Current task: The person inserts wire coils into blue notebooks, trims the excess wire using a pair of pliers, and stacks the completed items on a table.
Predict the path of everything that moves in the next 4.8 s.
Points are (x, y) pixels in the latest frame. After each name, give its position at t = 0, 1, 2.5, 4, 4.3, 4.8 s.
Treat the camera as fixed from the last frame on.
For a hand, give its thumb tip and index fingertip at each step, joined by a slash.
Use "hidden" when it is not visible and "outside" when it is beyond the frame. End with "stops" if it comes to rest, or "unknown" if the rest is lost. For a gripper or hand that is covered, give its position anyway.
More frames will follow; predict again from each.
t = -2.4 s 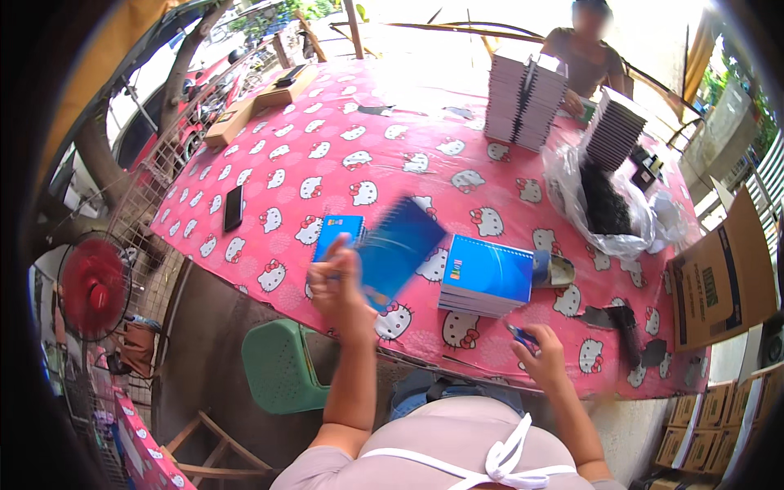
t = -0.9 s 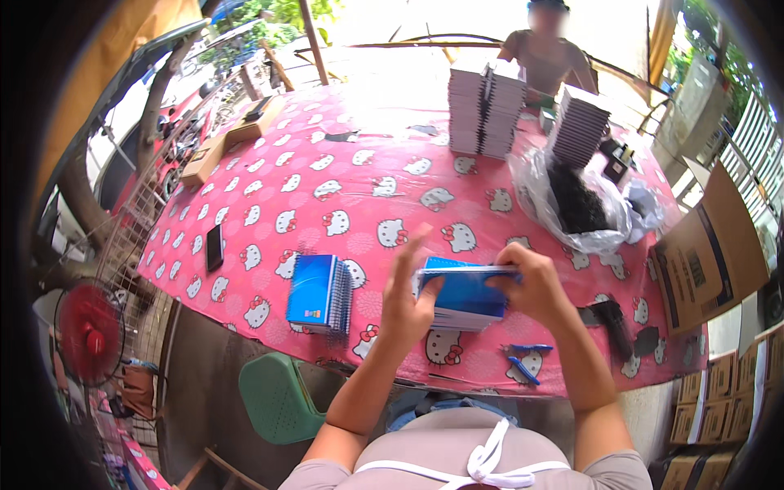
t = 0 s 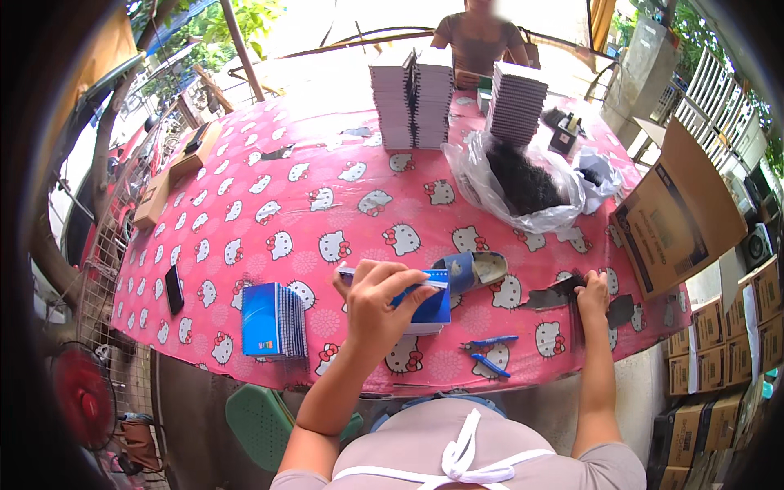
blue notebook: (402, 292) (409, 288) (412, 296) (395, 288) (406, 295) (229, 326)
blue-handled pliers: (486, 353) (486, 353) (486, 353) (483, 348) (444, 350) (479, 360)
blue slide sandal: (470, 271) (470, 271) (433, 241) (469, 263) stops
black wire coil: hidden (457, 282) (422, 283) (421, 291) (429, 298) (237, 316)
left hand: (427, 289)/(420, 273) (429, 292)/(420, 275) (393, 286)/(370, 254) (418, 327)/(409, 321) (419, 335)/(413, 326) (211, 298)/(202, 279)
right hand: (574, 286)/(583, 278) (450, 284)/(450, 267) (446, 252)/(439, 228) (472, 362)/(481, 333) (443, 359)/(444, 337) (476, 333)/(485, 321)

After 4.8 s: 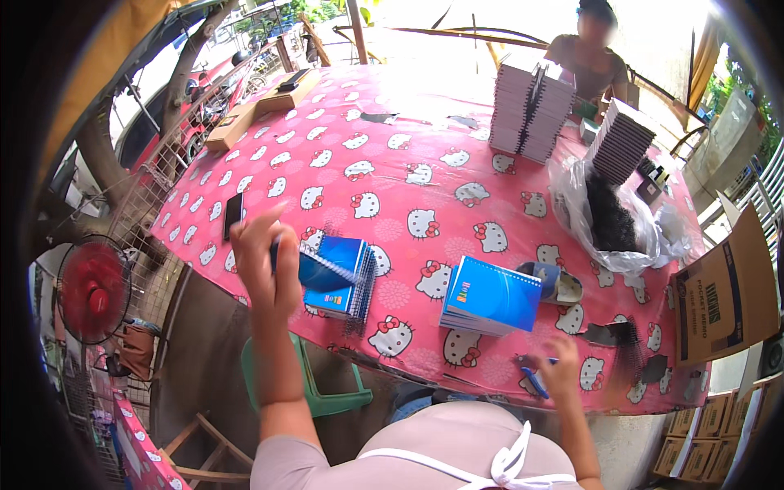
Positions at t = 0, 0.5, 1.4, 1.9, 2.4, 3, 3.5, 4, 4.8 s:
blue notebook: (494, 294) (522, 286) (533, 292) (544, 289) (568, 290) (579, 285) (572, 286) (567, 287) (561, 285)
left hand: (302, 235)/(297, 212) (399, 251)/(391, 219) (473, 277)/(464, 242) (474, 281)/(471, 241) (517, 288)/(523, 272) (532, 293)/(530, 284) stops
right hand: (534, 346)/(545, 338) (532, 293)/(544, 283) (545, 299)/(556, 285) (539, 302)/(555, 290) (525, 301)/(548, 284) (618, 326)/(621, 321) (569, 303)/(567, 291) (547, 298)/(559, 288) (565, 292)/(569, 273)

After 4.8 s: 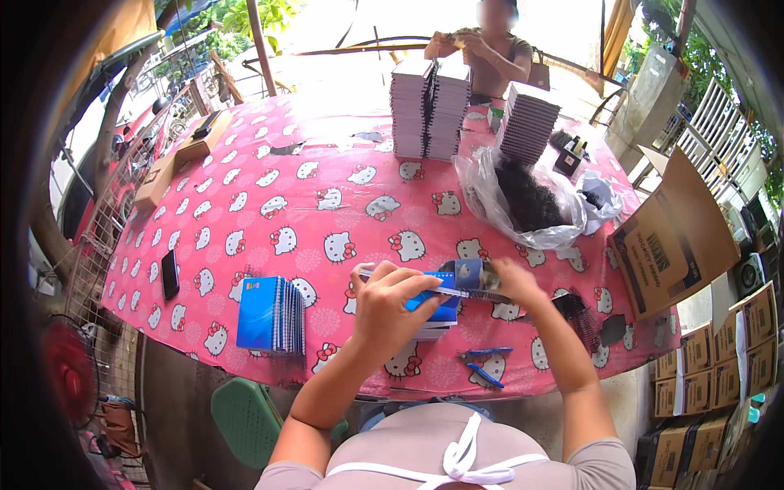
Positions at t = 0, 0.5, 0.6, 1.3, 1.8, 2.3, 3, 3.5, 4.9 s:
blue notebook: (416, 294) (427, 297) (425, 298) (423, 294) (423, 292) (413, 297) (412, 301) (416, 304) (258, 314)
blue notebook: hidden hidden hidden hidden hidden (381, 292) (381, 292) (381, 292) (440, 298)
blue-handled pliers: (483, 364) (483, 364) (483, 364) (483, 364) (483, 364) (484, 359) (453, 359) (456, 355) (476, 365)
blue slide sandal: (475, 277) (529, 236) (465, 256) (409, 242) (457, 237) (474, 280) stops
black wire coil: (472, 295) (466, 292) (461, 291) (451, 271) (423, 270) (433, 302) (436, 306) (438, 308) (239, 304)
left hand: (443, 299)/(439, 284) (439, 292)/(428, 272) (437, 290)/(427, 268) (387, 284)/(379, 257) (389, 285)/(381, 268) (428, 328)/(417, 320) (428, 336)/(422, 329) (426, 338)/(422, 331) (244, 329)/(222, 323)
right hand: (495, 282)/(495, 264) (492, 263)/(488, 244) (483, 259)/(482, 237) (447, 256)/(438, 230) (479, 256)/(485, 238) (475, 375)/(486, 349) (456, 374)/(458, 344) (456, 373)/(460, 344) (459, 283)/(475, 256)

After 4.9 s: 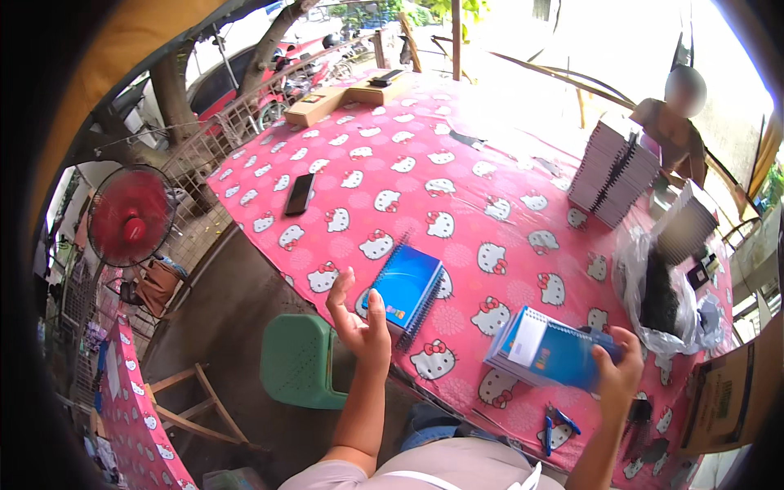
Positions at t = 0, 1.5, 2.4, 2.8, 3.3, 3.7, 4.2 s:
blue notebook: (564, 352) (544, 336) (549, 342) (563, 353) (559, 350) (555, 345) (562, 338)
blue slide sandal: (615, 353) (615, 353) (615, 353) (616, 329) (639, 330) (597, 311) (595, 315)
black wire coil: hidden (608, 377) (584, 361) (595, 365) (588, 359) (577, 340) (574, 323)
left hand: (377, 293)/(357, 277) (563, 348)/(570, 336) (562, 354)/(569, 340) (576, 357)/(575, 342) (573, 353)/(583, 323) (544, 320)/(547, 291) (542, 322)/(545, 302)
right hand: (586, 346)/(608, 328) (599, 379)/(611, 364) (600, 351)/(602, 341) (603, 352)/(616, 340) (618, 340)/(626, 327) (606, 326)/(612, 311) (597, 344)/(610, 326)

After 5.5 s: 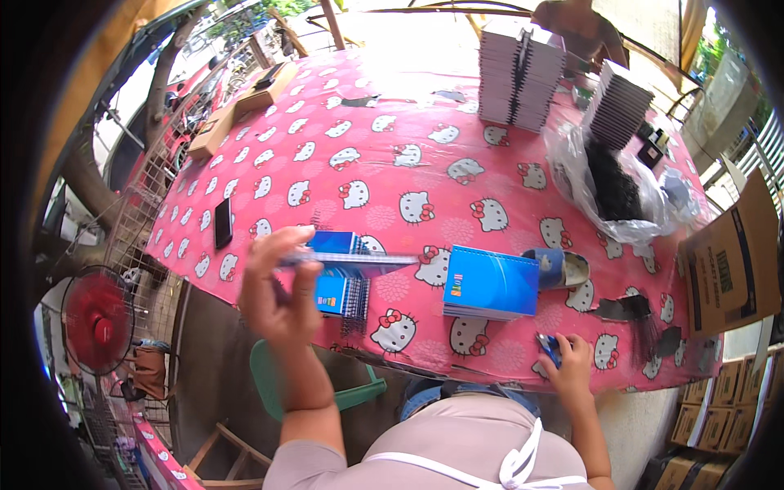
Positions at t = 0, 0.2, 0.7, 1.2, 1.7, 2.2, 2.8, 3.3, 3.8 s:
blue notebook: (349, 263) (307, 293) (327, 275) stops
blue notebook: (492, 281) (492, 281) (522, 274) (507, 278) (512, 296) (450, 285) (444, 290) (447, 304) (490, 308)
left hand: (322, 253)/(308, 233) (335, 233)/(334, 203) (427, 262)/(405, 213) (499, 285)/(499, 245) (535, 266)/(536, 264) (535, 241)/(534, 237) (532, 242)/(526, 235) (526, 250)/(517, 241) (543, 270)/(533, 261)
right hand: (547, 352)/(558, 333) (547, 307)/(559, 290) (543, 280)/(557, 268) (508, 289)/(527, 279) (623, 283)/(636, 283) (508, 242)/(514, 224) (485, 244)/(482, 227) (501, 240)/(493, 224) (568, 264)/(574, 260)

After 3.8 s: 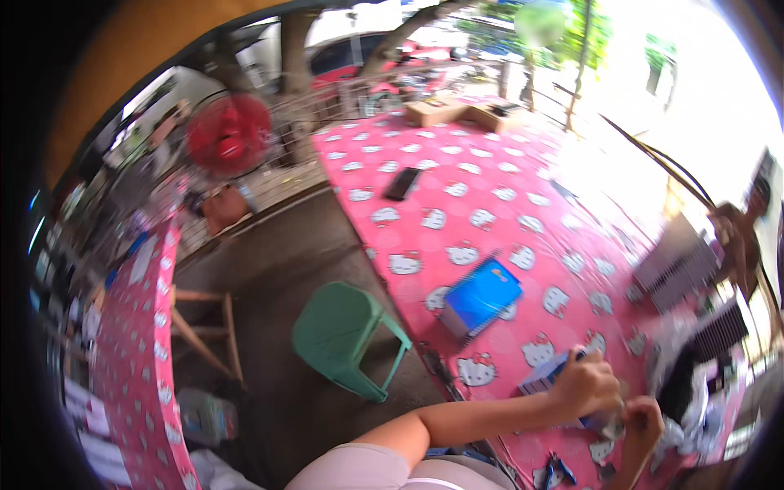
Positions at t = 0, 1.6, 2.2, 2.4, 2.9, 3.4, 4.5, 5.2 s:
blue notebook: (588, 394) (596, 395) (584, 388) (591, 390) (584, 374) (581, 376) (477, 289) (477, 289)
blue notebook: hidden hidden hidden hidden (587, 403) (587, 403) (562, 386) (576, 393)
blue-handled pliers: (555, 469) (555, 469) (555, 469) (555, 469) (549, 468) (576, 439) (547, 465) (547, 465)
blue slide sandal: hidden (683, 421) (657, 368) (634, 369) (628, 401) stops
black wire coil: hidden (613, 414) (601, 388) (605, 381) (593, 391) (592, 390) (472, 271) (472, 271)
left hand: (614, 400)/(611, 390) (599, 403)/(609, 382) (576, 361)/(586, 340) (580, 362)/(588, 345) (567, 404)/(573, 396) (564, 404)/(573, 391) (429, 281)/(425, 273) (558, 376)/(555, 348)
right hand: (626, 408)/(633, 408) (628, 412)/(640, 395) (619, 383)/(628, 360) (624, 396)/(635, 382) (537, 476)/(561, 463) (554, 447)/(581, 428) (591, 398)/(595, 397) (594, 399)/(599, 397)

